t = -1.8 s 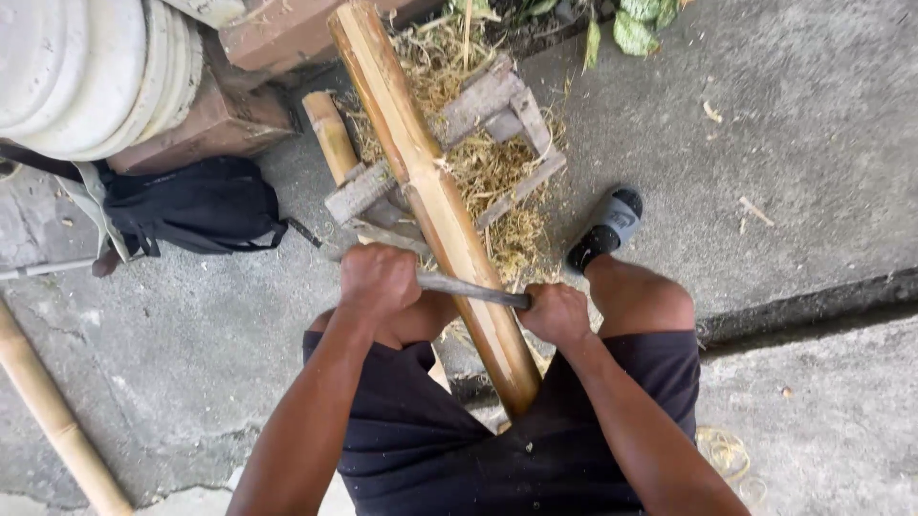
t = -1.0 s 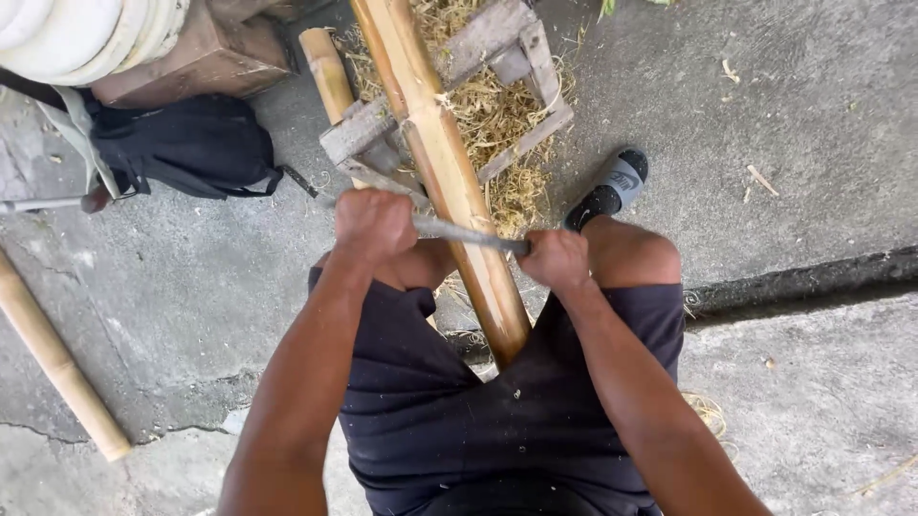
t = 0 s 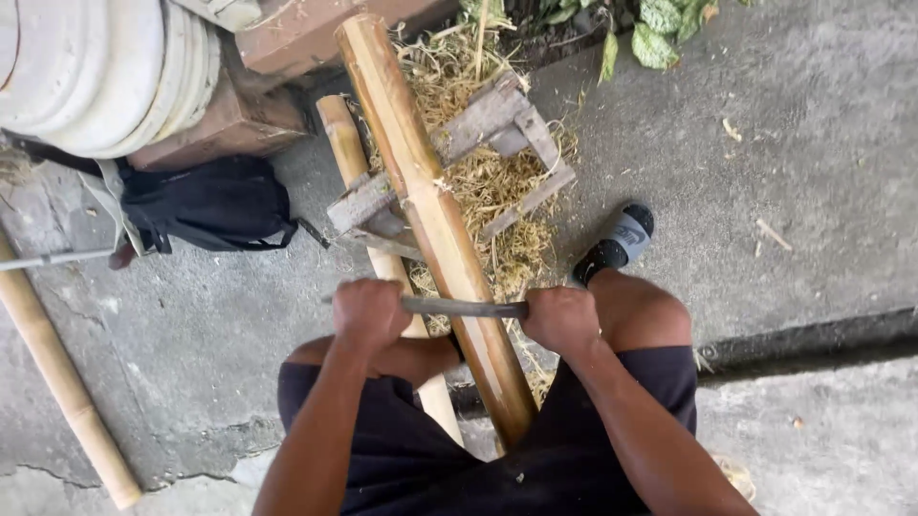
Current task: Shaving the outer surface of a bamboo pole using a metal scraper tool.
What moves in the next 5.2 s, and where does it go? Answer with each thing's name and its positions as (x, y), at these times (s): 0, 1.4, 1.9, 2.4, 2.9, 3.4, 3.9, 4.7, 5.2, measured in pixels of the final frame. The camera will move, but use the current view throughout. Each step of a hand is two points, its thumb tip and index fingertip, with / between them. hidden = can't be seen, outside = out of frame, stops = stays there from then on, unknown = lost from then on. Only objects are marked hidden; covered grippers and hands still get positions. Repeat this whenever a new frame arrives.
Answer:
long metal scraper blade: (462, 308) (462, 311) (464, 296) (477, 278) (474, 284) (474, 314) (474, 313) (477, 232) (455, 250)
left hand: (396, 305)/(394, 303) (403, 315)/(398, 306) (399, 297)/(396, 290) (419, 273)/(412, 268) (409, 281)/(405, 289) (408, 310)/(404, 310) (408, 306)/(402, 310) (415, 212)/(408, 215) (393, 241)/(378, 239)
right hand: (525, 296)/(536, 301) (529, 310)/(535, 305) (523, 301)/(529, 292) (525, 294)/(534, 291) (525, 292)/(537, 293) (536, 315)/(544, 317) (537, 317)/(544, 315) (530, 258)/(532, 261) (521, 254)/(525, 263)

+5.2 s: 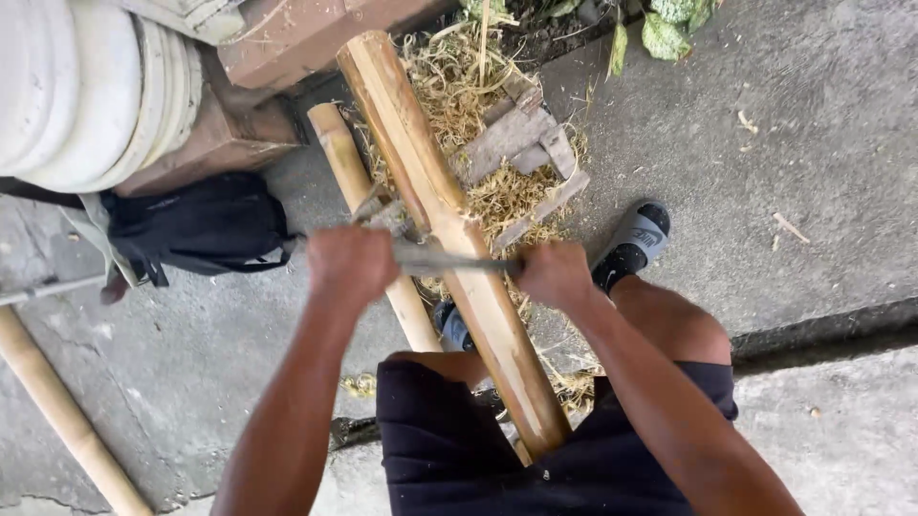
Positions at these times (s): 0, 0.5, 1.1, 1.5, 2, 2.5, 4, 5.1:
long metal scraper blade: (453, 262) (463, 217) (466, 279) (444, 203) (422, 157) (462, 262) (485, 229) (502, 290)
left hand: (389, 260)/(373, 259) (400, 242)/(396, 241) (399, 279)/(383, 287) (368, 208)/(357, 215) (352, 143)/(348, 141) (400, 275)/(398, 272) (415, 243)/(396, 259) (456, 317)/(454, 332)
right hand: (519, 260)/(524, 268) (503, 284)/(514, 290) (521, 274)/(531, 271) (500, 217)/(509, 210) (494, 186)/(502, 182) (534, 252)/(542, 250) (552, 218)/(583, 230) (567, 245)/(577, 243)

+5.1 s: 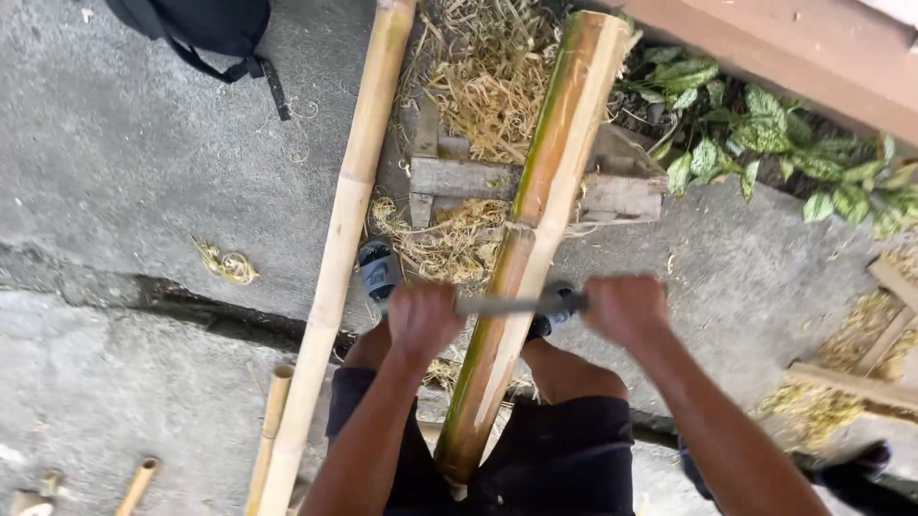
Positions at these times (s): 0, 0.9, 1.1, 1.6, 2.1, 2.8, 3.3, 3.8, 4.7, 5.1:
long metal scraper blade: (516, 305) (556, 179) (566, 184) (570, 276) (539, 285) (554, 253) (555, 220) (537, 337) (540, 240) (546, 186)
left hand: (450, 301)/(440, 314) (478, 193)/(475, 203) (477, 194)/(475, 191) (494, 249)/(485, 259) (470, 284)/(467, 292) (465, 252)/(462, 272) (473, 231)/(473, 235) (483, 318)/(465, 332) (463, 246)/(460, 257) (457, 208)/(466, 215)
right hand: (598, 306)/(602, 308) (634, 174)/(658, 167) (644, 178)/(665, 169) (648, 288)/(662, 252) (622, 289)/(636, 273) (634, 251)/(656, 242) (645, 215)/(662, 210) (599, 349)/(619, 345) (617, 247)/(632, 244) (636, 180)/(655, 167)

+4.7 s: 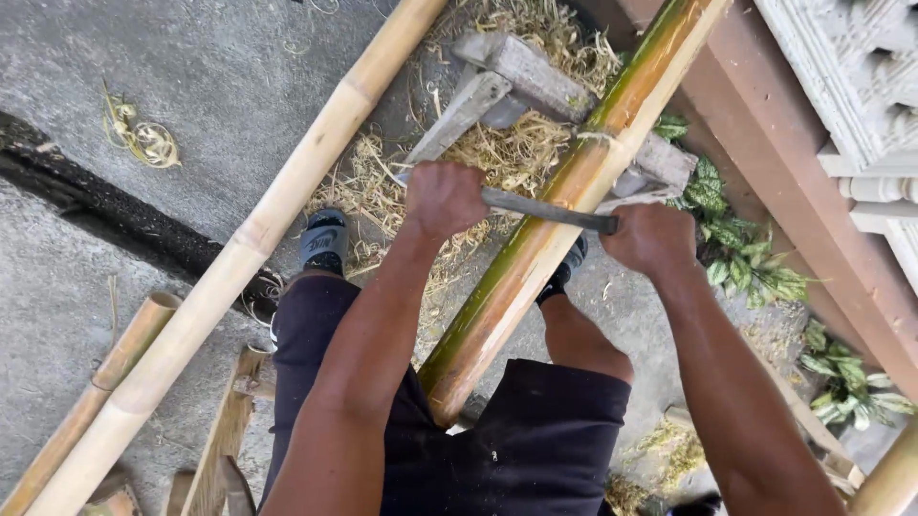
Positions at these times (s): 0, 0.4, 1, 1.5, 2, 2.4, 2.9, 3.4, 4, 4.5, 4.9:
long metal scraper blade: (545, 211) (563, 165) (552, 211) (550, 230) (571, 182) (537, 270) (556, 252) (555, 245) (560, 190) (595, 157) (597, 147)
left hand: (469, 196)/(461, 206) (473, 158)/(479, 167) (480, 198)/(472, 213) (472, 214)/(471, 227) (493, 188)/(489, 193) (467, 245)/(452, 234) (487, 219)/(468, 224) (492, 195)/(468, 207) (502, 179)/(484, 159) (573, 145)/(534, 121) (569, 128)/(525, 103)
right hand: (608, 233)/(617, 235) (633, 184)/(647, 180) (623, 223)/(631, 220) (617, 249)/(629, 248) (641, 171)/(657, 177) (604, 303)/(634, 298) (628, 281)/(637, 279) (628, 266)/(638, 277) (600, 211)/(639, 214) (612, 185)/(626, 198) (602, 156)/(624, 175)

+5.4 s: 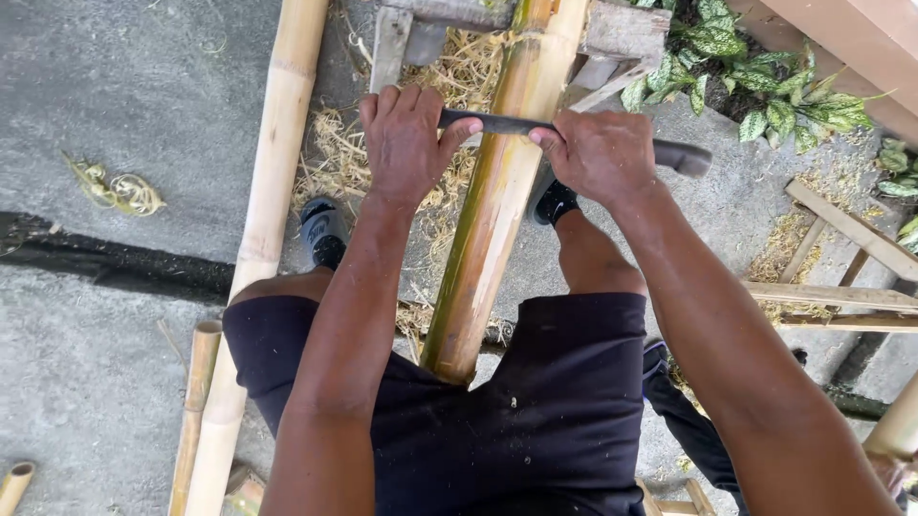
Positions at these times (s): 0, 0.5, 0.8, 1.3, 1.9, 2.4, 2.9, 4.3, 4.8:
long metal scraper blade: (524, 128) (511, 233) (524, 266) (535, 209) (514, 302) (596, 11) outside (545, 161) outside
left hand: (484, 126)/(437, 117) (477, 227)/(434, 215) (488, 262)/(445, 253) (502, 202)/(455, 187) (481, 297)/(440, 282) outside outside (525, 152)/(468, 135) unknown
right hand: (528, 132)/(570, 146) (518, 239)/(544, 244) (536, 273)/(561, 280) (544, 216)/(566, 225) (526, 311)/(548, 319) (604, 21)/(613, 47) outside (554, 177)/(567, 197) outside

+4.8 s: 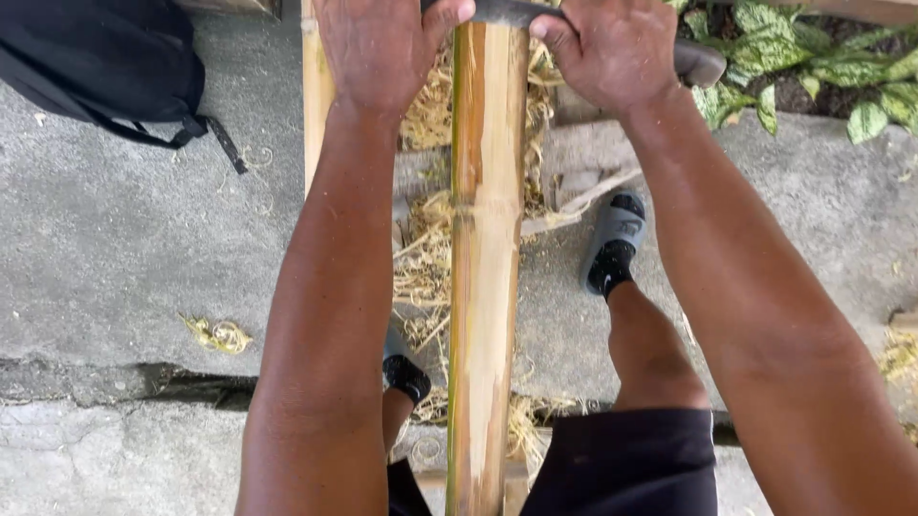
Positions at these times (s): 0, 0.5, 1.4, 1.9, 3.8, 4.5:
long metal scraper blade: (519, 13) outside (485, 388) (502, 381) outside (476, 252)
right hand: (541, 35)/(567, 33) (518, 16)/(551, 11) (496, 391)/(535, 389) (511, 400)/(544, 407) outside (549, 280)/(570, 277)

